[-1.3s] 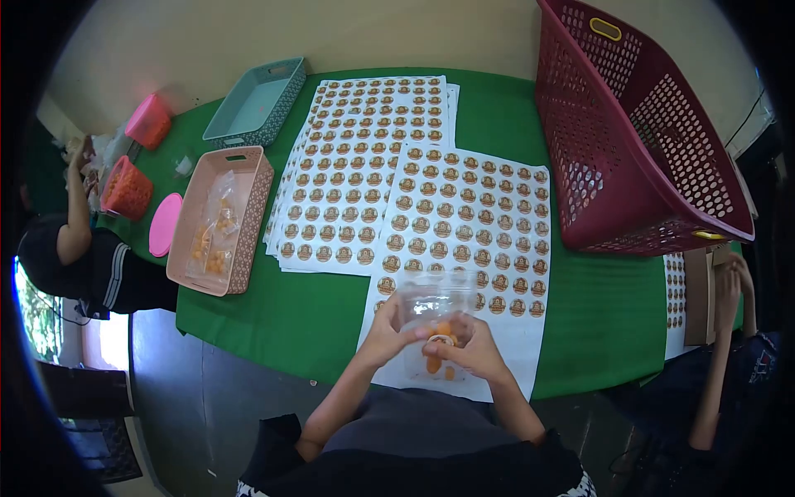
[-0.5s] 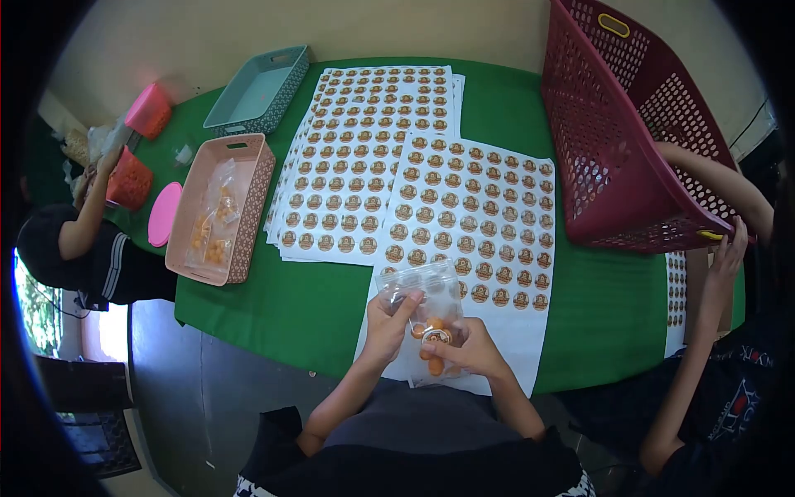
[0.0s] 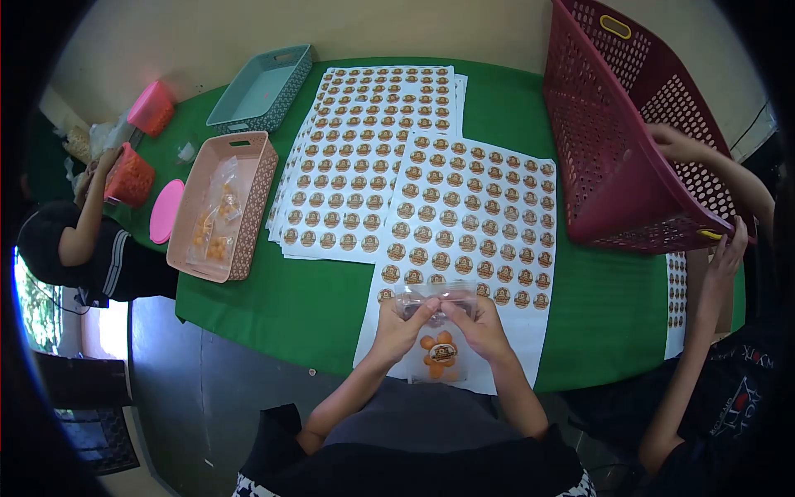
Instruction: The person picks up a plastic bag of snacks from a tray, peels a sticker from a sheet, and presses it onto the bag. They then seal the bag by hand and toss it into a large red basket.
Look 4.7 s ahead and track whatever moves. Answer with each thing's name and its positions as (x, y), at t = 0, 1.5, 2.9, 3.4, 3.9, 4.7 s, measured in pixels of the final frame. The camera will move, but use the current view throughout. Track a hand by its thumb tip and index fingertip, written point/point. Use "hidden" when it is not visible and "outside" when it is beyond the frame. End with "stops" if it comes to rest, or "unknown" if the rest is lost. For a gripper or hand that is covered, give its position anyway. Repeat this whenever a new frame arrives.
clear bag of orange snacks: (437, 335) (430, 315) (443, 309) (445, 338) (442, 297) (465, 279)
left hand: (430, 300)/(434, 302) (428, 310)/(425, 277) (440, 334)/(423, 283) (438, 319)/(441, 315) (443, 317)/(439, 304) (342, 263)/(333, 249)
right hand: (445, 310)/(439, 298) (462, 331)/(452, 308) (470, 311)/(469, 293) (449, 322)/(453, 310) (453, 318)/(445, 309) (502, 301)/(500, 288)

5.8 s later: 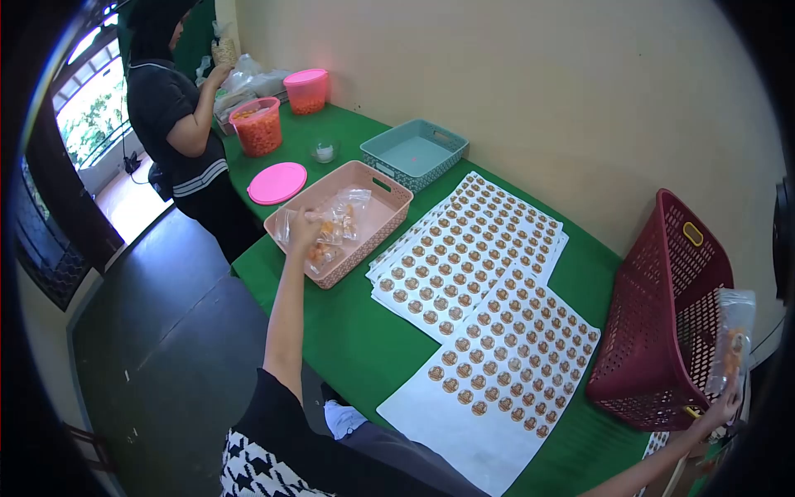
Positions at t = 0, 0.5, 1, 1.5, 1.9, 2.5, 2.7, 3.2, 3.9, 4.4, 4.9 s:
clear bag of orange snacks: (311, 230) (316, 230) (317, 219) (324, 219) (318, 224) (334, 238) (413, 294) (477, 339) (489, 374) (506, 399) (508, 396)
left hand: (319, 221)/(312, 205) (328, 234)/(319, 225) (314, 217)/(311, 219) (326, 218)/(323, 220) (318, 216)/(318, 217) (333, 237)/(330, 228) (397, 292)/(398, 279) (462, 355)/(461, 337) (468, 369)/(475, 367) (488, 422)/(491, 403) (486, 415)/(489, 399)
right hand: (735, 378)/(738, 377) (701, 419)/(709, 415) (639, 457)/(645, 453) (625, 446)/(628, 440) (617, 440)/(619, 437) (568, 423)/(572, 421) (493, 408)/(499, 402) (488, 404)/(490, 404) (500, 423)/(502, 421) (502, 412)/(507, 411) (504, 403)/(536, 388)

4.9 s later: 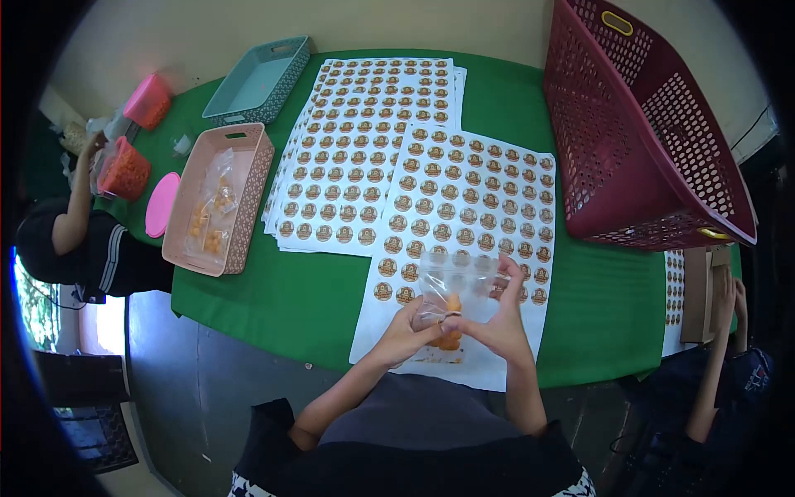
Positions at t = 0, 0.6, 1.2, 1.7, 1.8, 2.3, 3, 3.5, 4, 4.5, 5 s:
clear bag of orange snacks: (450, 307) (456, 320) (449, 308) (442, 318) (442, 315) (443, 315) (430, 323) (438, 330) (449, 319) (431, 323) (442, 315)
round brown logo sticker: (448, 323) (446, 326) (446, 315) (444, 324) (444, 324) (445, 323) (427, 335) (438, 341) (451, 329) hidden hidden
left hand: (448, 326)/(447, 301) (453, 333)/(453, 311) (443, 319)/(443, 310) (436, 311)/(434, 306) (442, 314)/(438, 311) (442, 306)/(440, 303) (421, 289)/(424, 293) (429, 305)/(432, 307) (428, 303)/(430, 283) (419, 296)/(436, 293) (434, 297)/(442, 289)
right hand: (458, 307)/(493, 268) (445, 319)/(461, 297) (444, 318)/(441, 303) (437, 331)/(435, 322) (439, 326)/(437, 320) (438, 326)/(436, 324) (435, 327)/(433, 314) (444, 305)/(444, 306) (480, 294)/(468, 284) (476, 304)/(478, 280) (474, 305)/(469, 297)

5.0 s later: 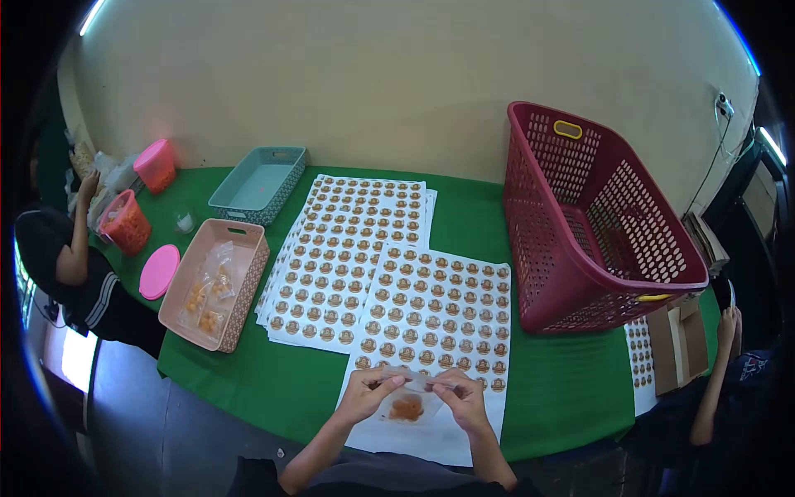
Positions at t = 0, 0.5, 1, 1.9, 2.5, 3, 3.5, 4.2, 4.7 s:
clear bag of orange snacks: (407, 395) (403, 386) (407, 408) (413, 374) (408, 394) (411, 401) (416, 394) (412, 371) (599, 432)
round brown logo sticker: hidden hidden (409, 420) (415, 383) (408, 411) (411, 415) (417, 404) (417, 384) hidden
left hand: (400, 381)/(407, 376) (409, 392)/(407, 361) (399, 383)/(414, 383) (404, 383)/(407, 378) (403, 376)/(404, 380) (408, 386)/(408, 385) (411, 384)/(412, 379) (381, 360)/(393, 355) (300, 337)/(297, 327)
right hand: (433, 387)/(429, 382) (433, 405)/(419, 385) (432, 387)/(429, 387) (421, 383)/(418, 380) (430, 376)/(416, 382) (420, 390)/(418, 388) (427, 388)/(423, 381) (434, 398)/(433, 383) (495, 415)/(487, 401)

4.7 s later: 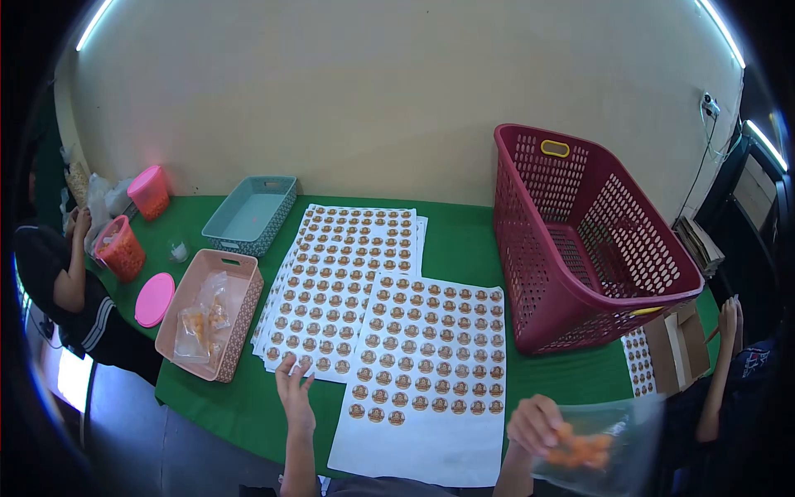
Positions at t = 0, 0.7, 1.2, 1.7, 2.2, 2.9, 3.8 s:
clear bag of orange snacks: (596, 447) (678, 229) hidden hidden hidden hidden hidden
clear bag of orange snacks: (193, 333) (192, 335) (186, 322) (349, 394) (326, 379) (321, 368) (398, 409)
left hand: (296, 369)/(293, 358) (202, 325)/(187, 312) (186, 327)/(182, 317) (337, 401)/(346, 398) (312, 395)/(324, 382) (305, 396)/(318, 372) (400, 437)/(393, 403)
right hand: (491, 438)/(484, 425) (698, 271)/(707, 262) (621, 338)/(630, 328) (407, 417)/(409, 412) (402, 413)/(405, 412) (401, 418)/(405, 416) (412, 420)/(418, 404)

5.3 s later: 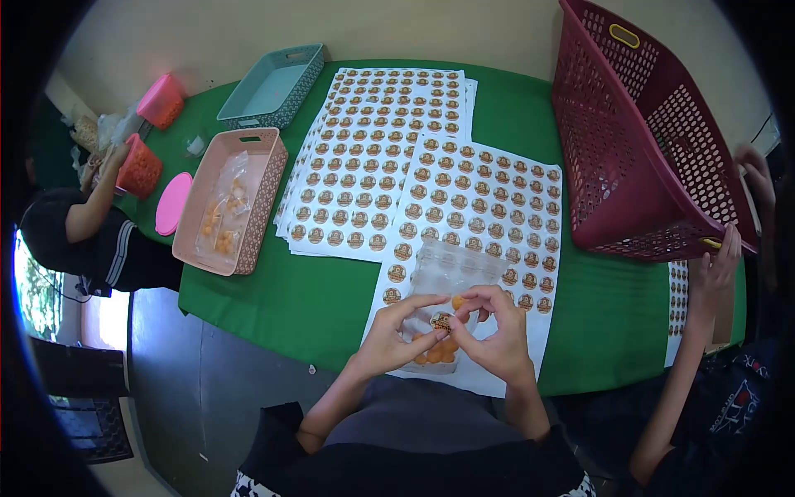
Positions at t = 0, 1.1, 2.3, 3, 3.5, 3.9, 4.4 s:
clear bag of orange snacks: (450, 306) (450, 303) (447, 302) (437, 305) (446, 303) (447, 314) (460, 321)
round brown logo sticker: (442, 322) (444, 318) (443, 314) (439, 317) (443, 317) (445, 322) (458, 324)
left hand: (443, 334)/(444, 297) (441, 340)/(446, 299) (441, 341)/(444, 298) (439, 341)/(431, 299) (440, 342)/(424, 285) (443, 333)/(434, 297) (453, 328)/(448, 321)
right hand: (456, 321)/(465, 298) (448, 310)/(508, 266) (450, 312)/(505, 266) (460, 307)/(516, 262) (442, 330)/(442, 299) (445, 327)/(444, 313) (463, 328)/(460, 315)

